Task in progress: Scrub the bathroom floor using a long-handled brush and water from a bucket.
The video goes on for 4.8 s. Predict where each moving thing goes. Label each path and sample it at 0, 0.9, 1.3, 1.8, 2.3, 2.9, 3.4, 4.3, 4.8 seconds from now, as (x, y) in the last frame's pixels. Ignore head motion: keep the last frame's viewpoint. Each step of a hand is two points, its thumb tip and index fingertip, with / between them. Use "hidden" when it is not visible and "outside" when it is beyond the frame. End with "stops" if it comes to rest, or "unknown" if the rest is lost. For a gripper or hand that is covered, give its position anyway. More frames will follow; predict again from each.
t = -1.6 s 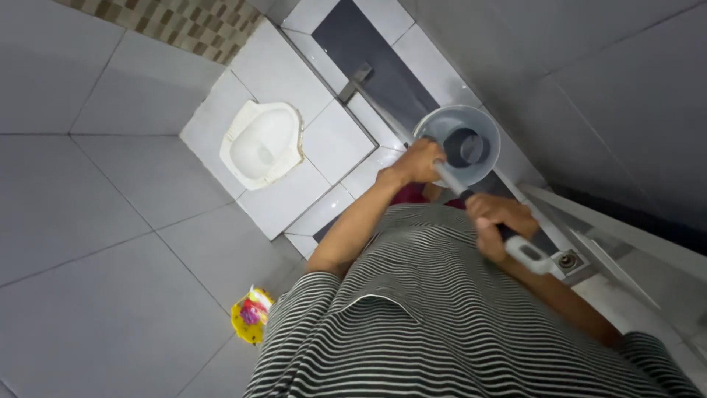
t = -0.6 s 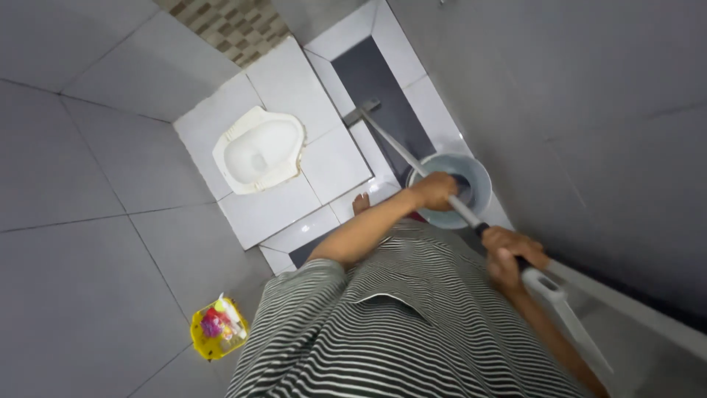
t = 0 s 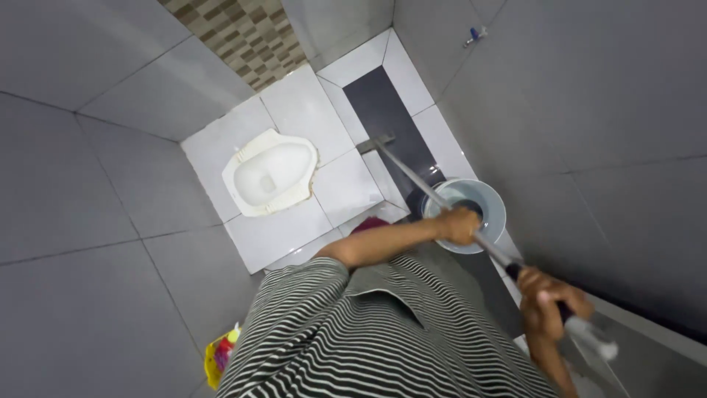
long-handled grey scrub brush: (466, 230) (426, 182) (479, 239) (461, 213) (447, 180) (452, 201) (455, 211) (451, 177) (447, 181)
left hand: (471, 239)/(469, 232) (434, 182)/(438, 174) (479, 248)/(483, 238) (464, 223)/(467, 215) (446, 188)/(456, 183) (455, 209)/(458, 203) (455, 219)/(456, 213) (459, 190)/(459, 182) (446, 188)/(446, 181)
right hand: (540, 290)/(547, 293) (470, 222)/(475, 230) (545, 305)/(550, 317) (517, 268)/(522, 279) (504, 232)/(509, 241) (511, 276)/(509, 281) (512, 286)/(509, 290) (515, 234)/(519, 242) (499, 237)/(503, 245)

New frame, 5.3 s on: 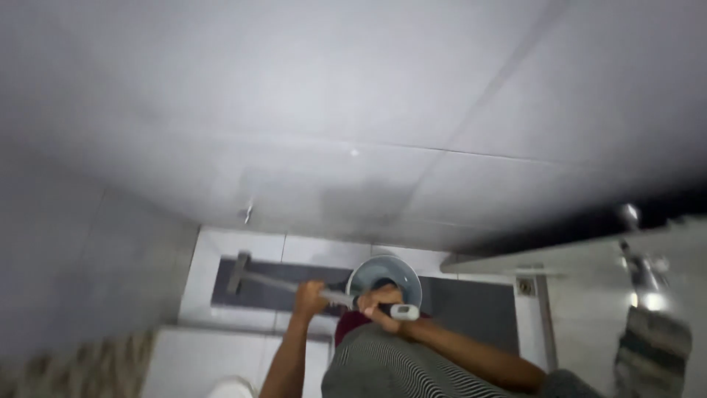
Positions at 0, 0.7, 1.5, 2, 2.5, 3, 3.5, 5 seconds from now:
long-handled grey scrub brush: (323, 294) (336, 324) (327, 339) (335, 342) (335, 344) (320, 332) (342, 318) (320, 317)
left hand: (332, 293)/(327, 282) (325, 324)/(323, 318) (316, 341)/(314, 340) (327, 340)/(321, 341) (325, 344)/(321, 344) (312, 326)/(306, 325) (349, 314)/(344, 305) (350, 310)/(344, 308)
right hand: (369, 306)/(376, 313) (370, 325)/(377, 333) (367, 333)/(381, 337) (373, 329)/(389, 337) (373, 338)/(386, 345) (359, 339)/(370, 343) (392, 360)/(397, 359) (360, 341)/(370, 344)

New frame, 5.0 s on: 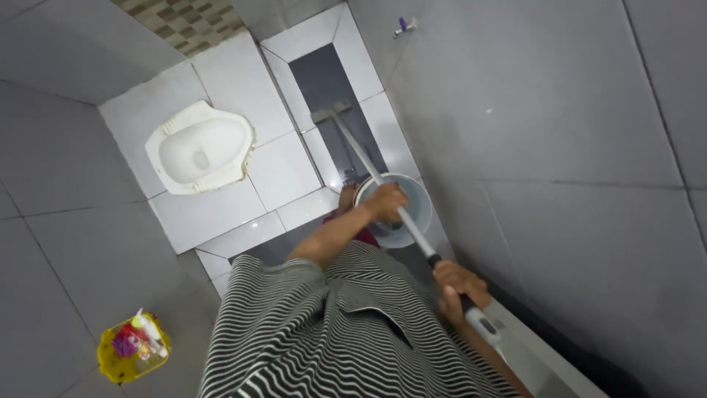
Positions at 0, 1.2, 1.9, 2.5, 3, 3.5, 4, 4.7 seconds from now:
long-handled grey scrub brush: (398, 209) (432, 201) (430, 199) (415, 194) (410, 206) (407, 202) (411, 204) (406, 226)
left hand: (403, 218)/(402, 213) (428, 201)/(432, 194) (426, 195)/(428, 189) (408, 187)/(409, 183) (406, 202)/(406, 192) (404, 196)/(404, 189) (413, 204)/(408, 191) (403, 222)/(399, 212)
right hand: (450, 281)/(451, 290) (486, 259)/(490, 273) (484, 256)/(489, 267) (460, 251)/(465, 259) (450, 269)/(454, 276) (447, 266)/(453, 272) (458, 268)/(461, 275) (450, 285)/(459, 293)

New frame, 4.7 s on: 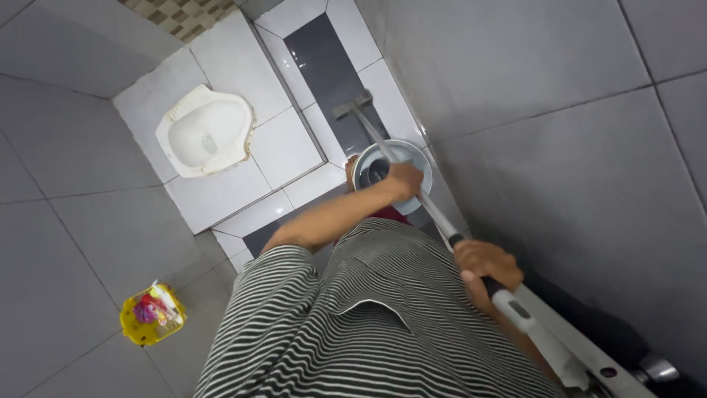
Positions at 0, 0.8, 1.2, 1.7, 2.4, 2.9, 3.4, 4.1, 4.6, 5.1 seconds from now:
long-handled grey scrub brush: (420, 196) (417, 176) (414, 181) (414, 155) (376, 123) (379, 125) (386, 137) (399, 144) (379, 136) (367, 115)
left hand: (418, 191)/(414, 181) (413, 181)/(421, 173) (430, 172)/(428, 187) (427, 149)/(420, 154) (391, 113)/(381, 120) (394, 116)/(387, 122) (401, 129)/(392, 135) (414, 134)/(405, 143) (394, 121)/(383, 131) (380, 96)/(374, 112)
right hand: (465, 262)/(475, 270) (474, 239)/(481, 248) (462, 245)/(466, 254) (462, 215)/(468, 225) (400, 187)/(409, 197) (412, 196)/(414, 200) (408, 217)/(416, 227) (432, 218)/(437, 229) (401, 203)/(409, 212) (389, 170)/(397, 181)

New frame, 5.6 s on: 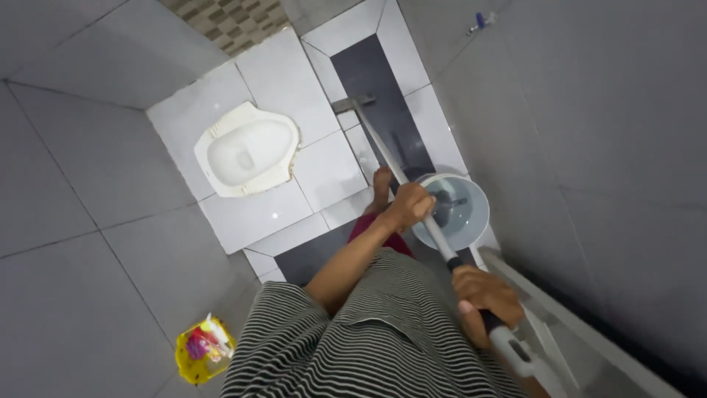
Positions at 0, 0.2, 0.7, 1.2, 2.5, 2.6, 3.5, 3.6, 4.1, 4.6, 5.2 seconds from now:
long-handled grey scrub brush: (423, 216) (419, 208) (405, 184) (422, 186) (442, 176) (445, 177) (478, 176) (477, 174) (467, 188) (497, 142) (465, 86)
left hand: (433, 202)/(426, 209) (425, 191)/(419, 200) (408, 161)/(401, 173) (421, 162)/(415, 171) (449, 164)/(441, 170) (450, 162)/(441, 169) (477, 153)/(469, 166) (479, 153)/(470, 160) (468, 164)/(458, 173) (504, 117)/(494, 122) (456, 42)/(456, 61)
right hand: (461, 295)/(468, 304) (450, 281)/(459, 292) (430, 244)/(437, 258) (451, 255)/(456, 267) (470, 251)/(475, 263) (469, 249)/(475, 261) (527, 266)/(532, 279) (522, 257)/(529, 271) (494, 277)/(499, 287) (580, 218)/(584, 229) (553, 100)/(549, 119)

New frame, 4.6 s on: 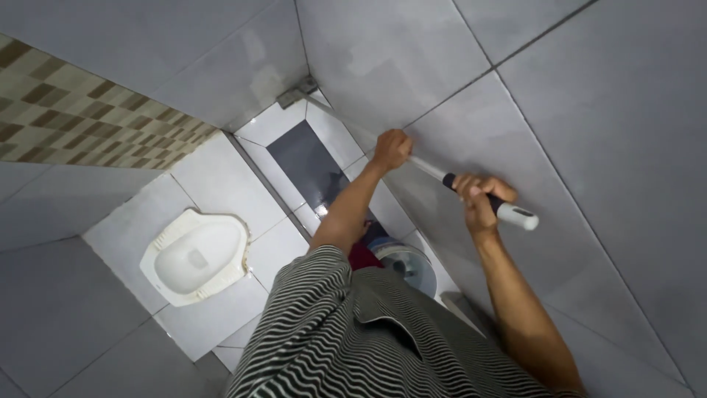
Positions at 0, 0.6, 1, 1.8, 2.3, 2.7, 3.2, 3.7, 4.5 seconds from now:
long-handled grey scrub brush: (407, 156) (366, 114) (369, 141) (380, 148) (386, 143) (386, 167) (426, 263) (372, 189) (457, 303)
left hand: (412, 142)/(407, 148) (359, 91)/(363, 105) (368, 122)/(372, 136) (386, 131)/(381, 142) (392, 131)/(386, 141) (395, 153)/(387, 162) (436, 261)/(433, 258) (375, 183)/(373, 185) (458, 294)/(443, 297)
right hand: (473, 189)/(480, 198) (411, 96)/(413, 109) (411, 142)/(422, 152) (430, 165)/(441, 179) (445, 166)/(456, 180) (444, 206)/(452, 219) (486, 351)/(491, 356) (407, 236)/(414, 247) (523, 386)/(519, 393)

